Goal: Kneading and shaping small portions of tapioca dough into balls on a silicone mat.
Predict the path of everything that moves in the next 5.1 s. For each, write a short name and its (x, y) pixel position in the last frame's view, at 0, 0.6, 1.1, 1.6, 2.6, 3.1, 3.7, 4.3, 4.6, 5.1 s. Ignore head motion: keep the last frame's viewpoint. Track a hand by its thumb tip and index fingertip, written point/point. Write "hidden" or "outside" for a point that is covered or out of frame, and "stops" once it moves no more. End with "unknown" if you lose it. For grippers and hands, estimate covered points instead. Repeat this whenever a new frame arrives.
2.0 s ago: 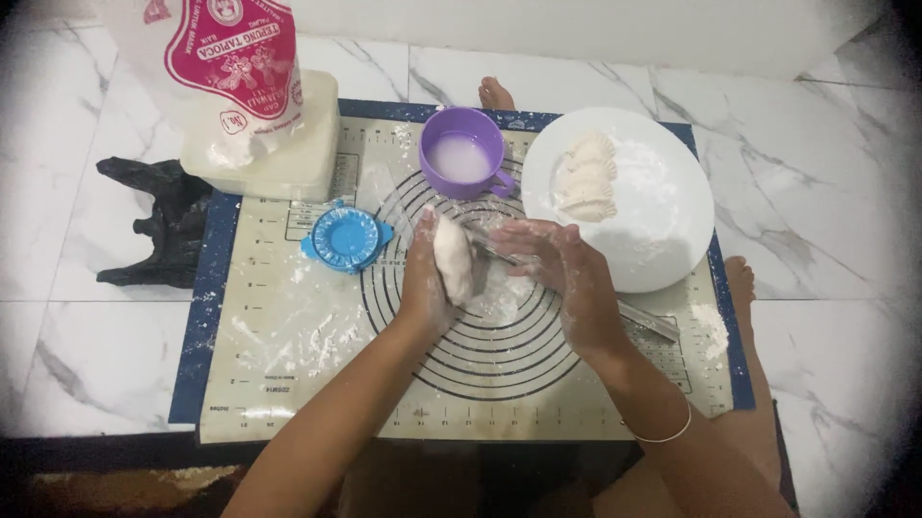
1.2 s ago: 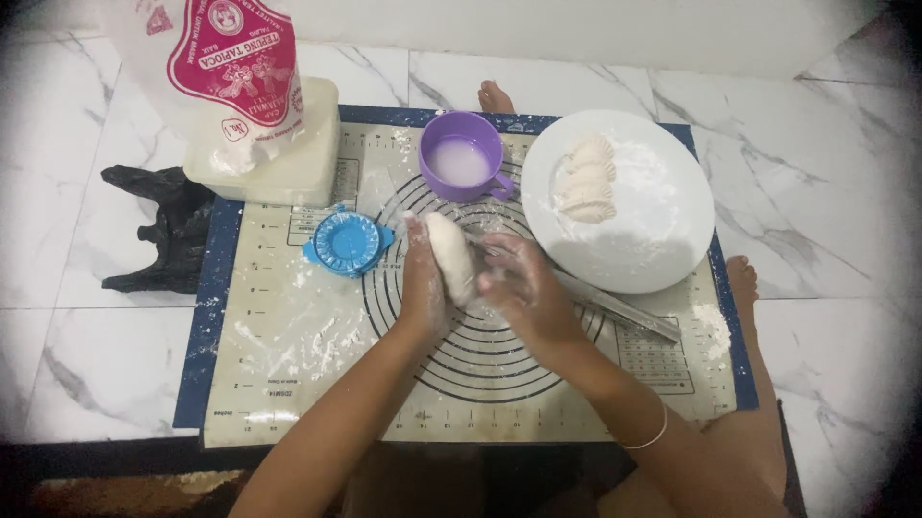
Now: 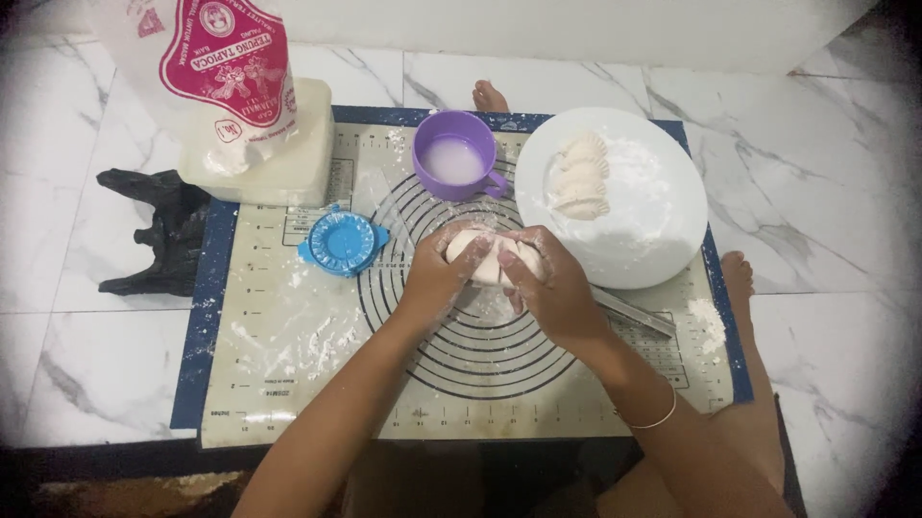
white tapioca dough lump: (494, 259) (521, 255) (528, 252) (554, 266) (550, 288) (546, 290) (462, 270) (441, 263) (426, 249) (433, 251)
white tapioca dough piece: hidden (429, 233) (381, 215) (346, 172) (358, 163) stops
left hand: (483, 239)/(484, 231) (433, 207)/(437, 208) (355, 183)/(380, 192) (356, 165)/(331, 146) (386, 174)/(375, 134) (444, 189)/(438, 157) (447, 232)/(476, 241) (419, 205)/(449, 240) (394, 190)/(433, 225) (409, 201)/(439, 221)
right hand: (507, 252)/(503, 240) (533, 231)/(514, 226) (541, 229)/(516, 219) (565, 222)/(553, 233) (532, 244)/(542, 281) (535, 241)/(532, 275) (517, 270)/(500, 231) (622, 239)/(537, 218) (619, 235)/(537, 221) (629, 228)/(549, 218)

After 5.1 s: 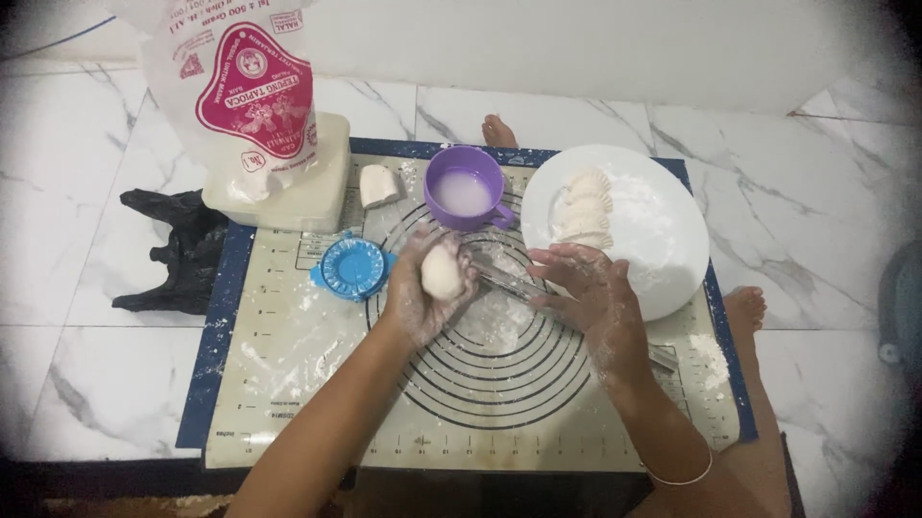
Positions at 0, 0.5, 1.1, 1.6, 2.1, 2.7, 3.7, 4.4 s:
white tapioca dough lump: (442, 272) (444, 292) (446, 274) (447, 270) (450, 292) (515, 309) (536, 305) hidden
left hand: (420, 223)/(449, 243) (416, 226)/(448, 285) (409, 224)/(449, 254) (418, 222)/(460, 238) (452, 234)/(457, 272) (501, 301)/(516, 267) (440, 254)/(481, 252) (384, 226)/(453, 217)
right hand: (634, 257)/(555, 244) (623, 253)/(545, 245) (611, 250)/(534, 255) (612, 251)/(534, 257) (584, 257)/(525, 265) (532, 266)/(509, 274) (530, 273)/(516, 290) (417, 252)/(419, 226)

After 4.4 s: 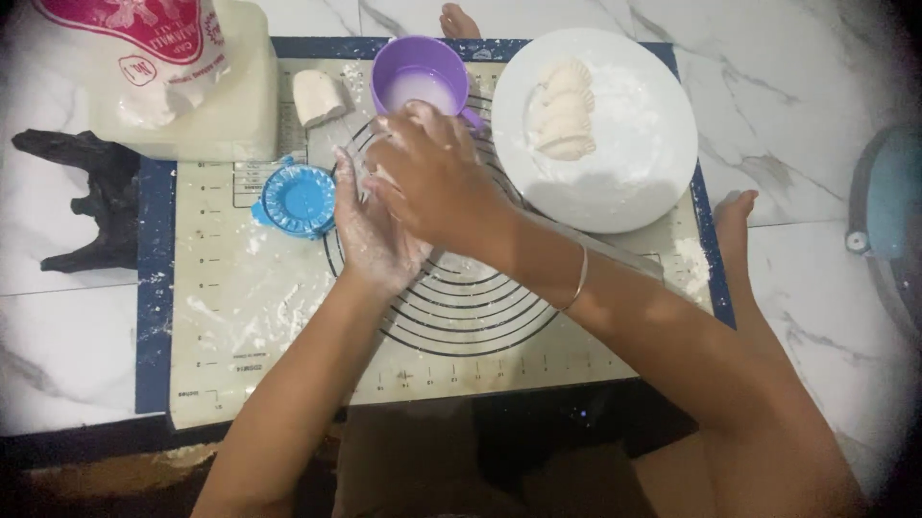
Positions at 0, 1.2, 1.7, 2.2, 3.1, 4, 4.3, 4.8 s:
white tapioca dough lump: hidden (402, 198) (459, 205) (460, 220) (428, 214) (451, 231) stops
left hand: (327, 146)/(410, 132) (361, 143)/(414, 179) (341, 183)/(371, 114) (338, 167)/(395, 140) (286, 174)/(337, 147) (304, 156)/(342, 152) (314, 157)/(351, 152) (357, 150)/(398, 157)
right hand: (372, 178)/(371, 146) (473, 138)/(415, 128) (469, 161)/(449, 182) (458, 170)/(458, 215) (432, 196)/(417, 182) (453, 168)/(445, 211) (446, 165)/(451, 205) (448, 169)/(453, 207)

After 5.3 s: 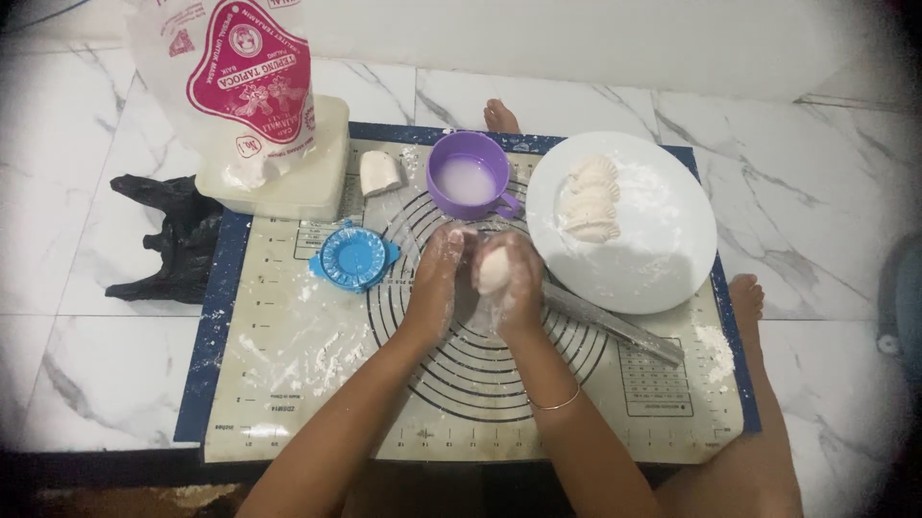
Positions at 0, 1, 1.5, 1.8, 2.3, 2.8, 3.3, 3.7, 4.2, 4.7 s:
white tapioca dough lump: (494, 270) (430, 285) (427, 286) (426, 288) (428, 287) (427, 287) (432, 267) (451, 259) (473, 265) (499, 277)
left hand: (457, 230)/(475, 231) (389, 222)/(429, 280) (406, 226)/(427, 286) (406, 225)/(423, 285) (410, 224)/(427, 285) (409, 223)/(427, 283) (394, 213)/(436, 255) (389, 226)/(444, 213) (360, 224)/(411, 205) (365, 221)/(420, 212)
right hand: (511, 233)/(492, 249) (535, 284)/(497, 238) (526, 261)/(484, 245) (526, 258)/(482, 247) (526, 253)/(483, 247) (524, 252)/(482, 248) (439, 288)/(455, 230) (451, 264)/(453, 221) (498, 233)/(472, 226) (524, 229)/(495, 249)

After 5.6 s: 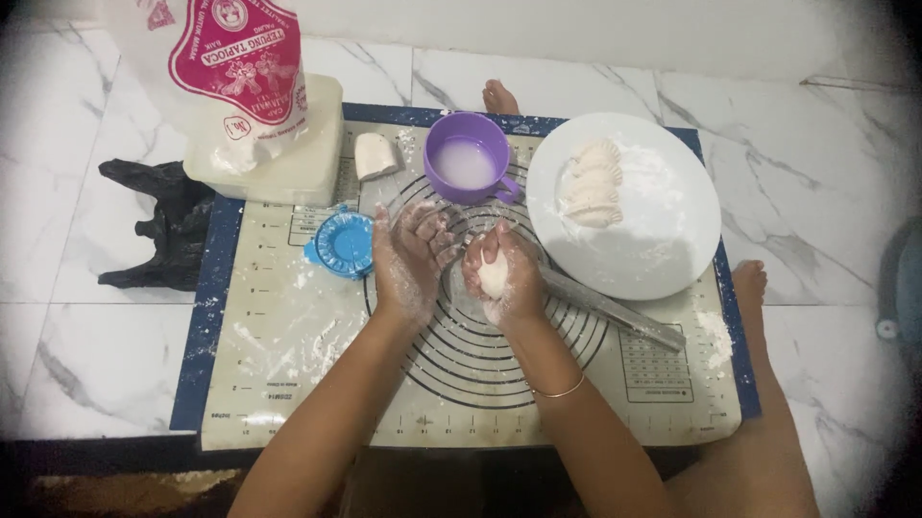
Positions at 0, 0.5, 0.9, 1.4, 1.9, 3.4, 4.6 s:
white tapioca dough lump: (493, 273) (473, 256) (454, 260) (456, 269) (456, 247) (439, 260) (500, 276)
left hand: (373, 208)/(430, 205) (451, 218)/(480, 211) (429, 210)/(462, 229) (444, 211)/(453, 253) (446, 221)/(457, 216) (425, 214)/(446, 241) (402, 215)/(436, 213)
right hand: (507, 221)/(492, 259) (484, 259)/(467, 238) (522, 303)/(497, 229) (556, 279)/(518, 230) (560, 263)/(512, 231) (477, 249)/(464, 223) (510, 230)/(501, 259)

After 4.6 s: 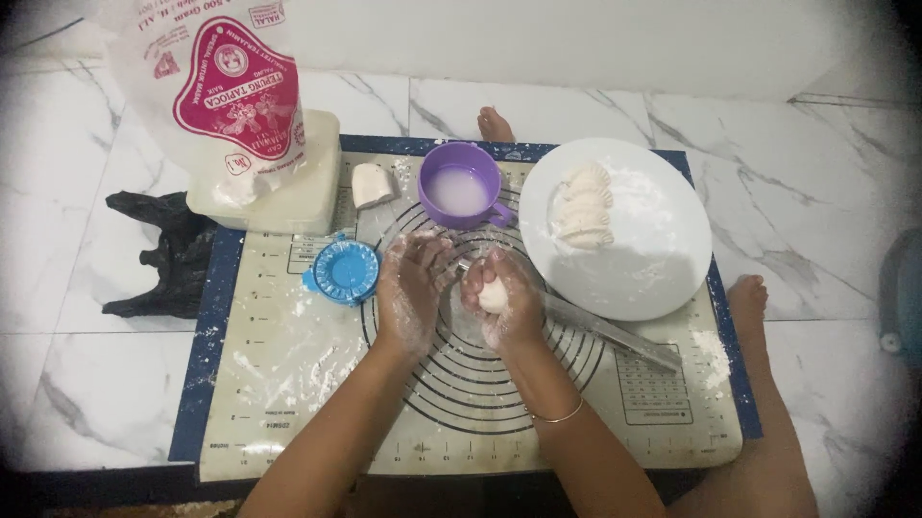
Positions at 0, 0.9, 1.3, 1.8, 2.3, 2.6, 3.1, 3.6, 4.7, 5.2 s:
white tapioca dough lump: (493, 295) (449, 280) (439, 307) (440, 313) (449, 318) (454, 297) (471, 294) (463, 315) (493, 296) (496, 303)
left hand: (396, 237)/(429, 234) (429, 243)/(459, 258) (390, 247)/(446, 292) (384, 254)/(453, 314) (444, 257)/(461, 310) (414, 249)/(448, 273) (359, 258)/(420, 232) (350, 245)/(421, 232) (360, 245)/(422, 237) (394, 237)/(440, 244)
right hand: (502, 249)/(494, 278) (494, 325)/(459, 255) (538, 308)/(497, 257) (533, 294)/(489, 265) (531, 287)/(486, 265) (437, 294)/(440, 239) (451, 279)/(445, 270) (440, 288)/(440, 312) (513, 250)/(490, 279) (509, 255)/(490, 294)

